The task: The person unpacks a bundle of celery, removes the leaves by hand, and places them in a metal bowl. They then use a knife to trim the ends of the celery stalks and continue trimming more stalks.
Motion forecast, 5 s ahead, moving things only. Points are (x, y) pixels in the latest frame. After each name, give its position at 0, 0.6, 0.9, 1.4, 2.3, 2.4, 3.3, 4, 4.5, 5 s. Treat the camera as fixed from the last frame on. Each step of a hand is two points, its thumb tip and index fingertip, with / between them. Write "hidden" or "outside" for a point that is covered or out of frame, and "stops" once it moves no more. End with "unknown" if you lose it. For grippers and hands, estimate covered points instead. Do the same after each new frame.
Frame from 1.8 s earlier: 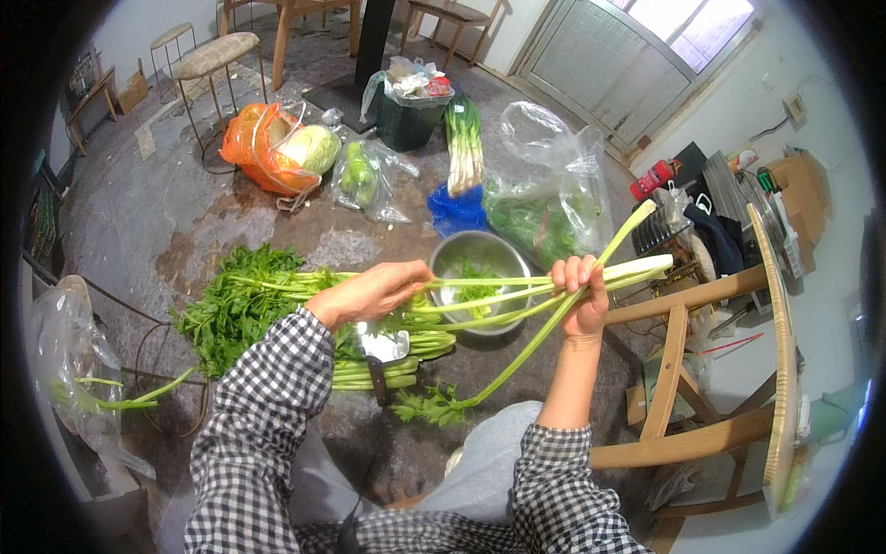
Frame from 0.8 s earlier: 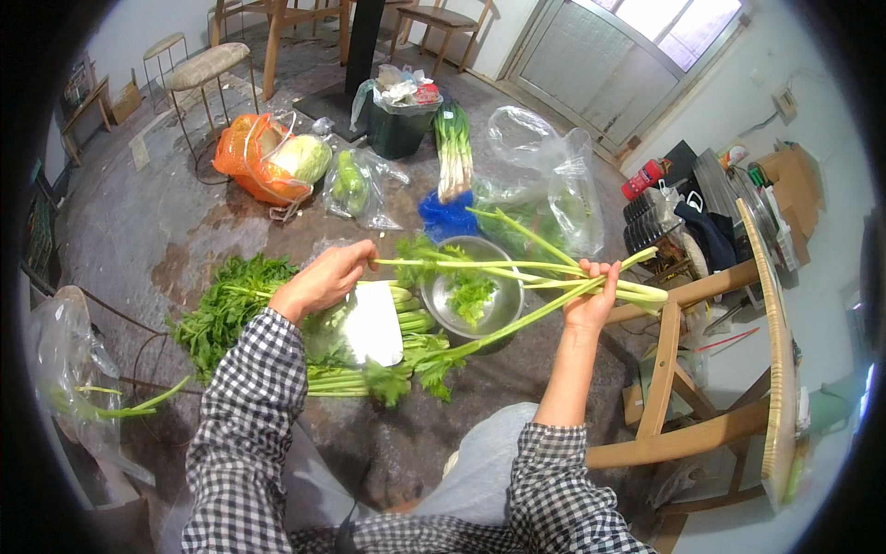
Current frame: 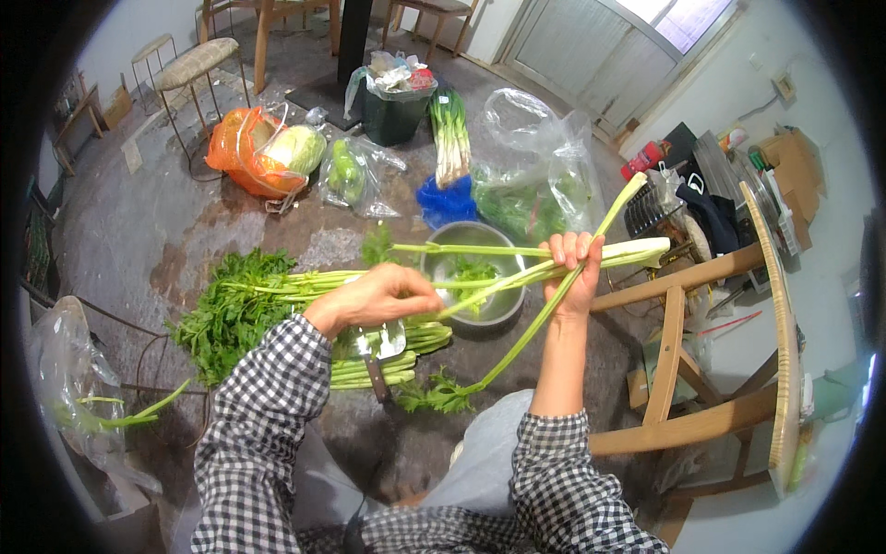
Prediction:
pale celery bunch with splayed stalks: (543, 266) (550, 274) (546, 274) (556, 264) (544, 268) (562, 269) (568, 273) (557, 297) (553, 280) (563, 263)
left hand: (433, 306)/(435, 303) (457, 357)/(475, 362) (453, 337)/(452, 348) (460, 337)/(462, 340) (445, 319)/(460, 313) (430, 334)/(442, 349) (395, 258)/(407, 245) (427, 354)/(435, 359) (395, 319)/(404, 331) (393, 259)/(384, 210)

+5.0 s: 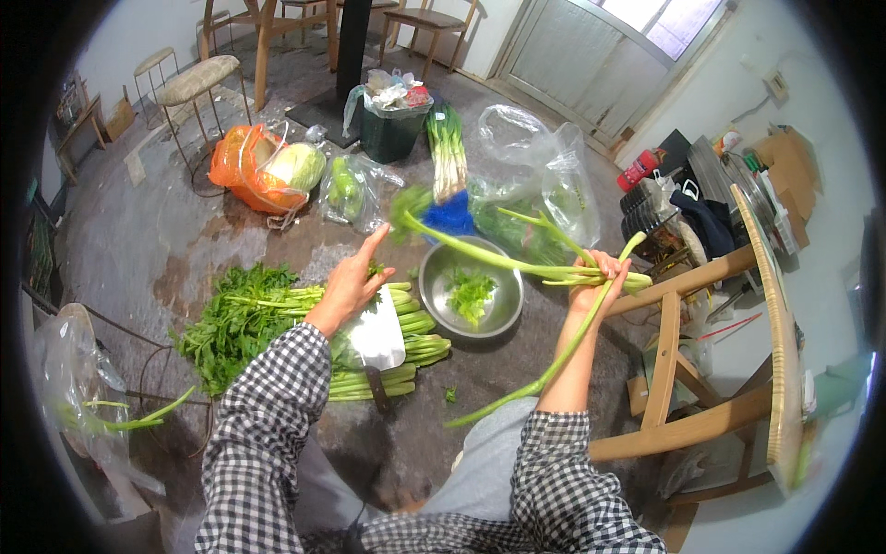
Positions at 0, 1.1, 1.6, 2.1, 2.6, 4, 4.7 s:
pale celery bunch with splayed stalks: (556, 273) (599, 291) (611, 294) (396, 241) (175, 369) (102, 423) (102, 423)
cleaver with wooden handle: (374, 337) (374, 337) (374, 337) (374, 337) (374, 337) (381, 332) (429, 352)
left hand: (392, 272)/(383, 225) (322, 259)/(328, 265) (456, 242)/(449, 248) (402, 203)/(407, 194) (83, 422)/(79, 421) (314, 306)/(308, 290) (398, 315)/(395, 301)
right hand: (634, 260)/(618, 274) (663, 273)/(643, 278) (646, 262)/(631, 273) (401, 281)/(401, 234) (172, 399)/(165, 376) (369, 393)/(388, 383) (406, 408)/(419, 413)

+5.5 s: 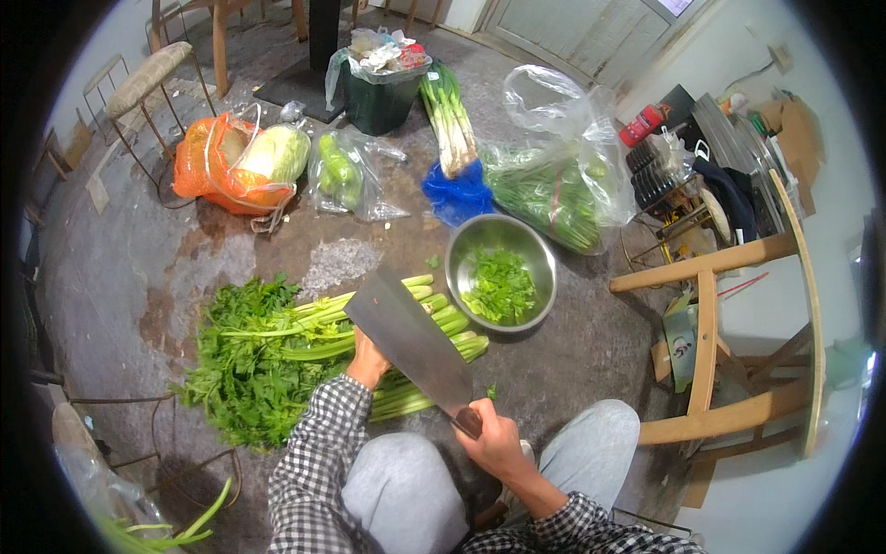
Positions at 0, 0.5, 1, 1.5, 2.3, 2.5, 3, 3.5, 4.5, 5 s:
long green celery bunch: (363, 342) (379, 349) (334, 349) (527, 263) (512, 288) (509, 294) (536, 283) (579, 279) (587, 312) (589, 279)
cleaver with wooden handle: (408, 337) (429, 316) (422, 340) (443, 421) stops
left hand: (426, 320)/(416, 299) (420, 344)/(402, 333) (406, 359)/(401, 304) (609, 417)/(661, 406) (478, 307)/(476, 291) (489, 307)/(488, 297) (431, 305)/(429, 287) (461, 328)/(461, 317) (477, 361)/(486, 345) (488, 347)/(501, 332)
right hand: (454, 424)/(470, 409) (438, 395)/(457, 384) (377, 389)/(383, 327) (626, 277)/(624, 239) (543, 300)/(540, 282) (552, 300)/(550, 281) (627, 287)/(626, 265) (654, 282)/(656, 260) (657, 295)/(651, 280) (643, 266)/(641, 249)

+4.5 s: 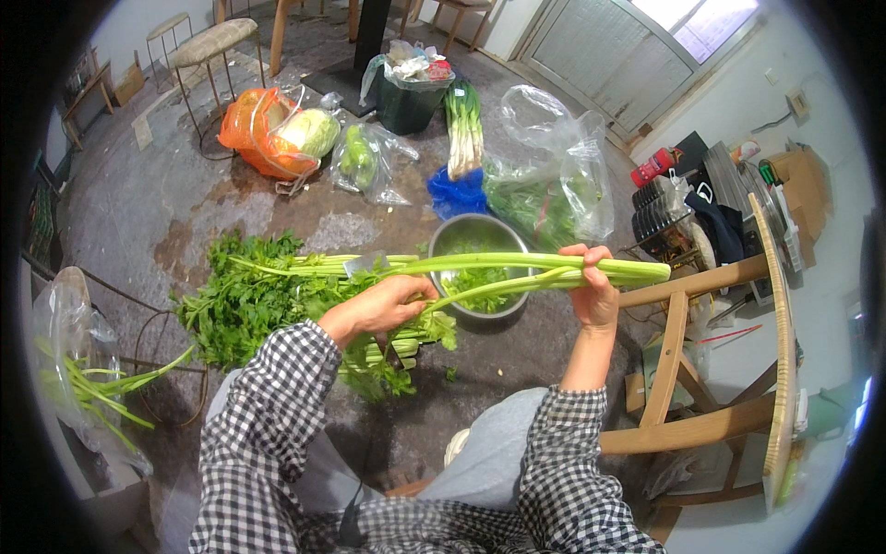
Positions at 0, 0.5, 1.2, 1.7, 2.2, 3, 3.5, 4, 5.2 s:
long green celery bunch: (519, 269) (523, 240) (528, 232) (522, 229) (532, 209) (516, 260) (521, 247) (523, 248) (583, 208)
left hand: (425, 305)/(437, 295) (435, 292)/(447, 281) (457, 328)/(473, 321) (442, 299)/(444, 312) (404, 264)/(423, 267) (433, 293)/(433, 294) (440, 289)/(445, 294) (431, 286)/(437, 291) (504, 253)/(520, 233)
right hand: (592, 270)/(589, 256) (585, 247)/(587, 234) (594, 245)/(595, 233) (593, 245)/(595, 232) (621, 251)/(623, 243) (605, 271)/(606, 255) (611, 260)/(615, 247) (605, 255)/(605, 242) (639, 265)/(641, 260)

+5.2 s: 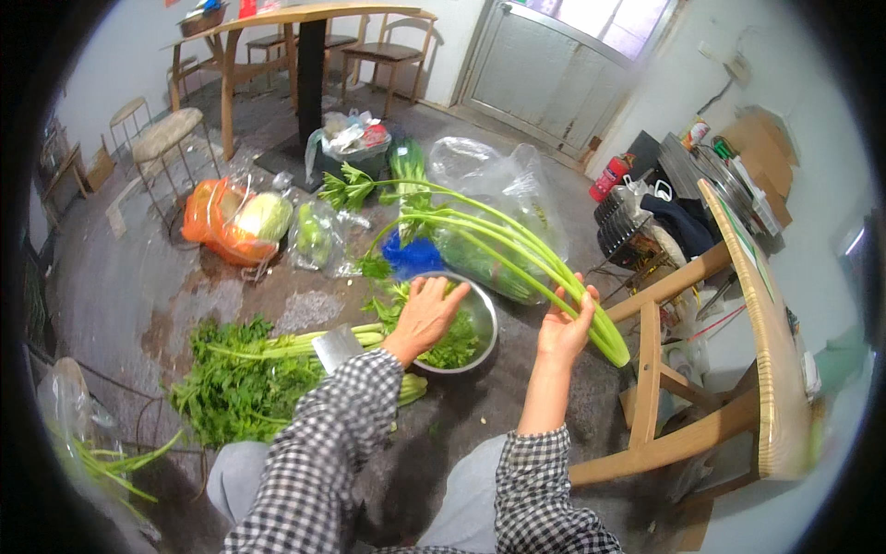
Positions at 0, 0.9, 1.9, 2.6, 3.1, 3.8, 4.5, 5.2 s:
long green celery bunch: (519, 249) (555, 284) (547, 276) (531, 278) (537, 292) (541, 284) stops
left hand: (452, 310)/(462, 288) (454, 265)/(463, 260) (437, 272)/(440, 284) (359, 238)/(371, 238) (401, 245)/(394, 243) (427, 241)/(427, 246) (384, 259)/(383, 249) (359, 247)/(366, 246)
right hand: (588, 293)/(591, 286) (611, 312)/(616, 302) (615, 310)/(619, 300) (604, 306)/(605, 298) (599, 310)/(600, 301) (603, 308)/(605, 299) (604, 306)/(606, 297) (604, 300)/(605, 293)

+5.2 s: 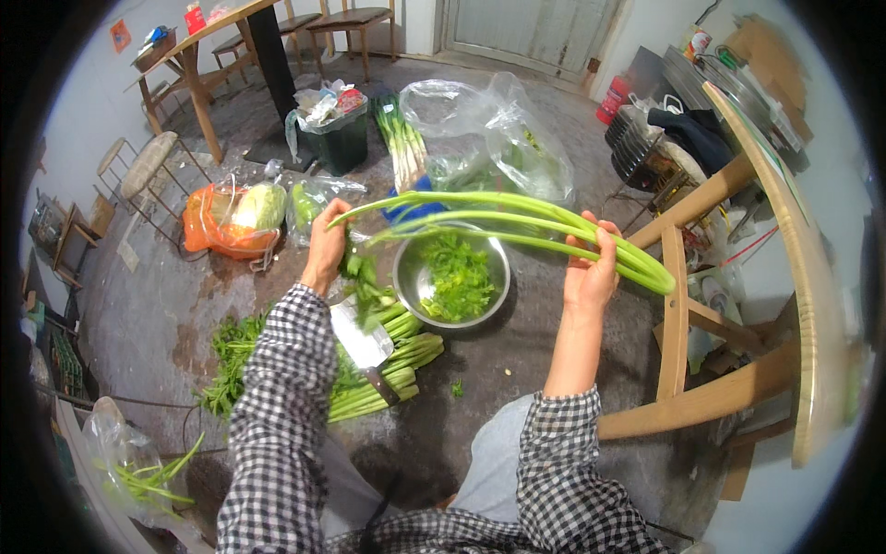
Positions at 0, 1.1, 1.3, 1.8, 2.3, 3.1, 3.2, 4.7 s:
long green celery bunch: (529, 222) (270, 279) (179, 416) (115, 479) (142, 481) stops
cleaver with wooden handle: (361, 337) (361, 337) (361, 337) (361, 337) (361, 337) (396, 317) (400, 313) (402, 375)
clear plastic bag: (127, 460) (127, 460) (122, 460) (105, 467) (120, 460) stops
left hand: (337, 217)/(343, 214) (158, 458)/(140, 450) (140, 502)/(120, 493) (109, 486)/(100, 481) (159, 497)/(136, 482) (339, 317)/(342, 322) (365, 334)/(368, 335) (423, 377)/(427, 362)
right hand: (609, 231)/(610, 222) (290, 304)/(255, 270) (186, 424)/(158, 413) (119, 479)/(102, 462) (306, 321)/(312, 317) (381, 374)/(404, 346) (389, 376)/(410, 349) (428, 453)/(438, 422)

